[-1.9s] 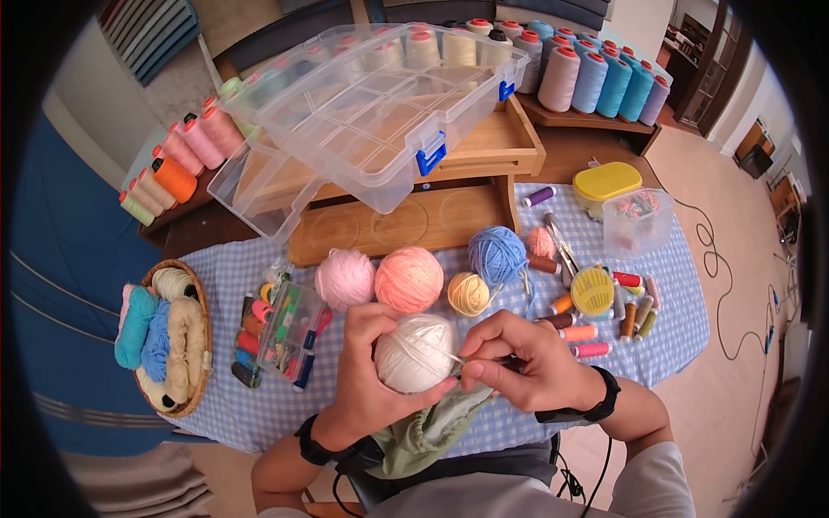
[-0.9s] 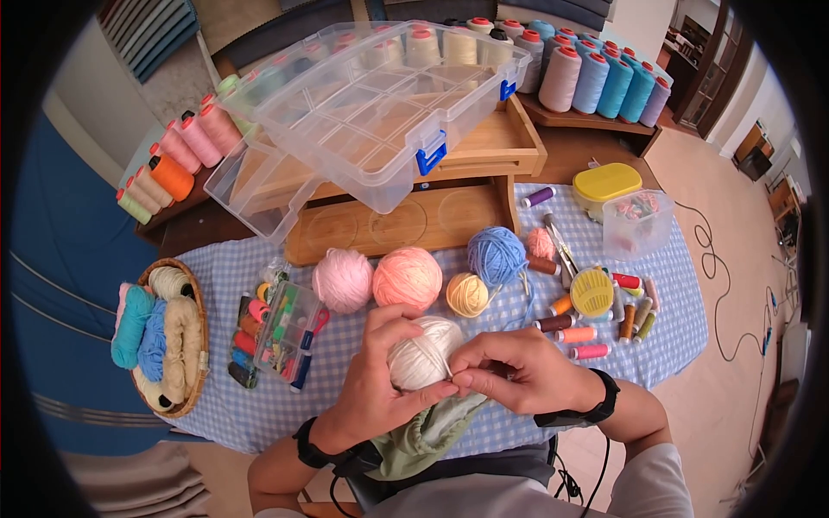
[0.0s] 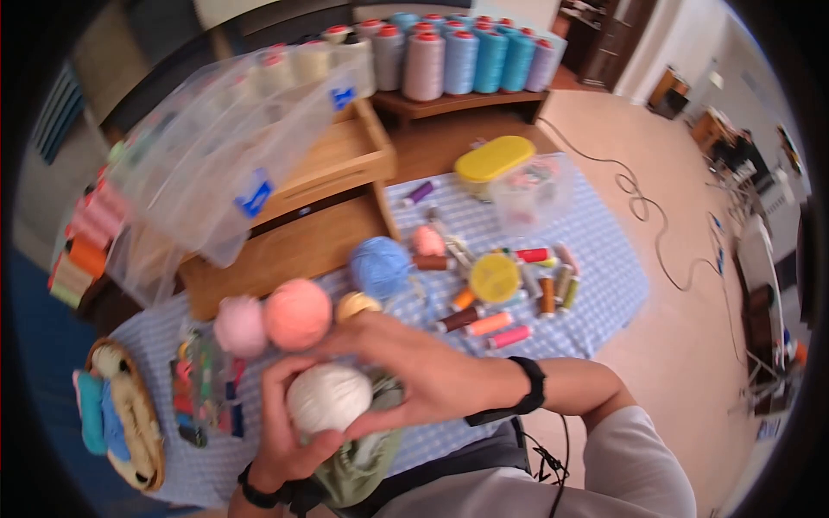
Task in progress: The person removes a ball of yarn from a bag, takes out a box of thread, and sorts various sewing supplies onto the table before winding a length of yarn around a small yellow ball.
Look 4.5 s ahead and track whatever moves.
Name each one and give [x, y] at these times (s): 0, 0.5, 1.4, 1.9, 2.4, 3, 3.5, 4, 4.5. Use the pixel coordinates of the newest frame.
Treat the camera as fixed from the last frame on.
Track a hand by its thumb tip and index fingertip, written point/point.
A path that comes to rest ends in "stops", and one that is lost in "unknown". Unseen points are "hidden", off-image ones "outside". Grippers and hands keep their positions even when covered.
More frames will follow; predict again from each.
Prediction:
white yarn ball: [329, 399] [347, 408] [376, 466] [370, 409] hidden hidden hidden hidden hidden
green cloth drawstring bag: [358, 456] [358, 456] [332, 435] [316, 407] [352, 397] [358, 401] [360, 401] [363, 399] [356, 417]
left hand: [342, 439]/[301, 357] [351, 447]/[299, 355] [335, 455]/[317, 436] [365, 491]/[358, 476] [360, 502]/[354, 489] [238, 340]/[212, 337] [224, 335]/[218, 334] [206, 340]/[211, 339] [172, 446]/[185, 451]
right hand: [353, 429]/[320, 354] [372, 447]/[321, 412] [396, 485]/[342, 447] [353, 383]/[324, 375] [375, 406]/[358, 377] [386, 385]/[373, 371] [385, 395]/[368, 374] [386, 390]/[369, 369] [373, 398]/[346, 376]

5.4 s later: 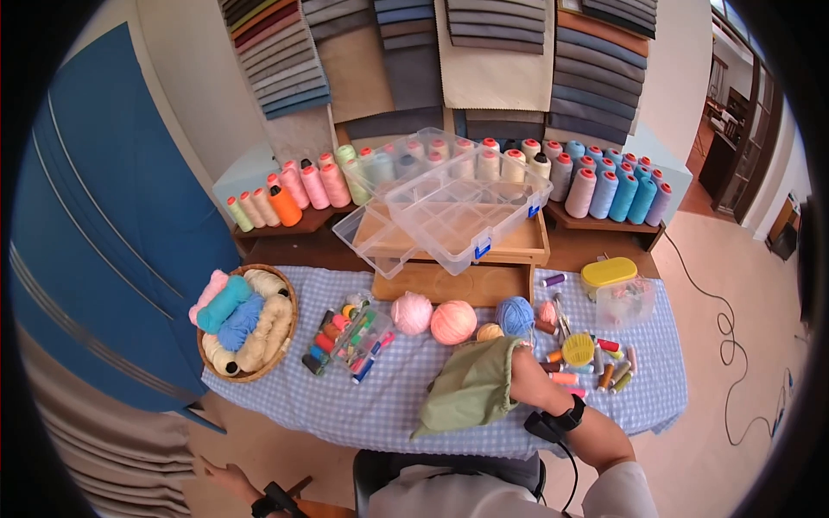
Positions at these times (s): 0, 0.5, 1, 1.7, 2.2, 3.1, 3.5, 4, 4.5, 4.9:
green cloth drawstring bag: [469, 387] [473, 379] [488, 375] [488, 329] [479, 357] [471, 364] stops
blue yarn ball: [514, 316] [514, 316] [514, 316] [514, 316] [514, 316] [533, 304] [494, 321] [424, 289] [396, 265] [444, 284]
left hand: [215, 459]/[200, 456] [384, 374]/[378, 343] [498, 355]/[497, 346] [447, 337]/[449, 321] [443, 366]/[457, 351] [491, 354]/[493, 305] [493, 351]/[504, 284] [396, 283]/[445, 266] [332, 231]/[420, 253] [397, 258]/[466, 265]
right hand: [485, 381]/[478, 360] [479, 391]/[469, 368] [495, 394]/[485, 383] [507, 358]/[511, 350] [507, 398]/[513, 383] [526, 314]/[528, 280] [502, 333]/[499, 283] [560, 297]/[558, 300] [584, 280]/[587, 260] [494, 321]/[484, 323]

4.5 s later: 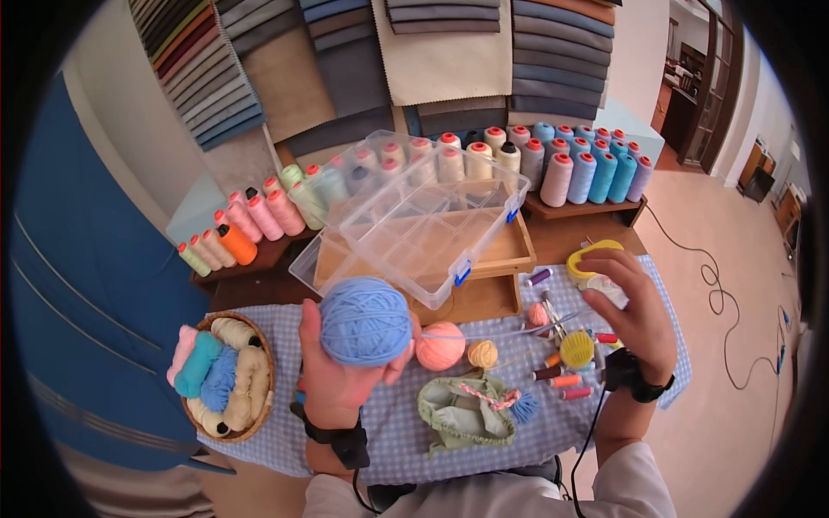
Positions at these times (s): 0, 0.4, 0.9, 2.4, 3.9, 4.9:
blue yarn ball: [365, 321] [426, 338] [370, 315] [475, 375] [461, 346] [462, 339]
left hand: [281, 298]/[391, 304] [365, 329]/[448, 307] [310, 307]/[389, 297] [495, 409]/[480, 338] [489, 391]/[452, 305] [442, 339]/[459, 307]
right hand: [584, 296]/[585, 272] [491, 369]/[478, 368] [532, 476]/[526, 470] [522, 381]/[510, 386] [491, 403]/[501, 398] [475, 403]/[485, 396]

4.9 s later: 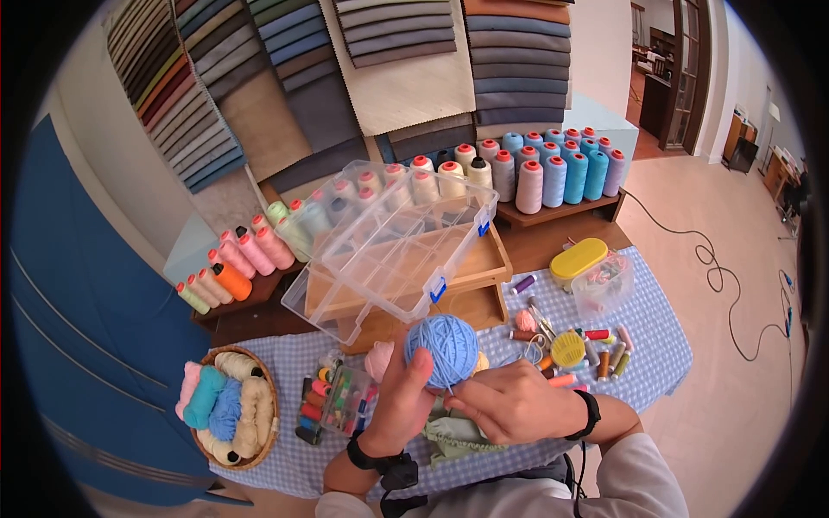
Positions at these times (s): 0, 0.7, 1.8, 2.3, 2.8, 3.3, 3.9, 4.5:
blue yarn ball: [442, 351] [442, 360] [444, 403] [465, 393] [456, 379] [455, 385] [446, 385] [441, 367]
left hand: [419, 353]/[437, 322] [411, 344]/[440, 330] [430, 433]/[464, 371] [482, 431]/[477, 358] [486, 406]/[449, 349] [480, 403]/[439, 356] [481, 414]/[436, 352] [472, 408]/[428, 335]
right hand: [458, 409]/[466, 403] [457, 419]/[467, 410] [485, 379]/[484, 382] [496, 359]/[495, 360] [499, 378]/[496, 372] [496, 388]/[495, 381] [497, 401]/[494, 388] [492, 399]/[487, 381]

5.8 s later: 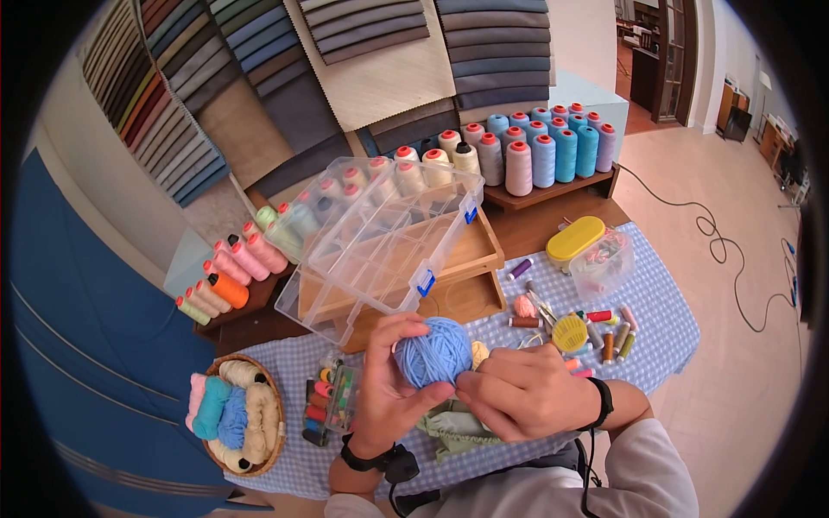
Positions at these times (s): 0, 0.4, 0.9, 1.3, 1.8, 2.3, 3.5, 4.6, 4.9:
blue yarn ball: [433, 354] [440, 357] [453, 357] [452, 360] [439, 367] [430, 363] [467, 380] [455, 374] [451, 373]
left hand: [460, 393]/[421, 323] [436, 375]/[418, 319] [431, 356]/[441, 322] [462, 384]/[439, 323] [424, 371]/[424, 326] [388, 357]/[420, 325] [484, 409]/[473, 343] [484, 399]/[457, 353] [477, 397]/[441, 352]
right hand: [473, 396]/[468, 381] [468, 401]/[466, 393] [466, 403]/[469, 393] [471, 414]/[473, 404] [475, 416]/[462, 404] [468, 417]/[456, 407] [495, 362]/[491, 352] [488, 386]/[486, 372] [489, 389]/[487, 372]

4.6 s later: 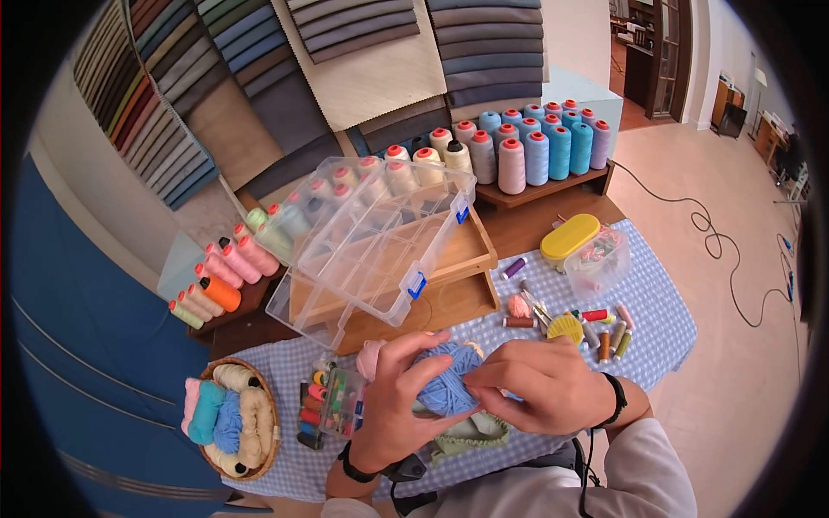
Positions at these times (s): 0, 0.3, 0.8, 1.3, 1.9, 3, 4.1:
blue yarn ball: [447, 379] [443, 378] [443, 382] [437, 382] [427, 378] [422, 376] [407, 374]
left hand: [478, 404]/[449, 358] [471, 401]/[432, 358] [479, 415]/[438, 366] [475, 410]/[426, 366] [469, 415]/[411, 354] [408, 383]/[408, 336] [363, 369]/[405, 333]
right hand: [481, 392]/[479, 378] [482, 394]/[480, 378] [486, 404]/[478, 381] [477, 401]/[471, 385] [479, 399]/[471, 386] [480, 413]/[463, 392] [461, 412]/[454, 398]

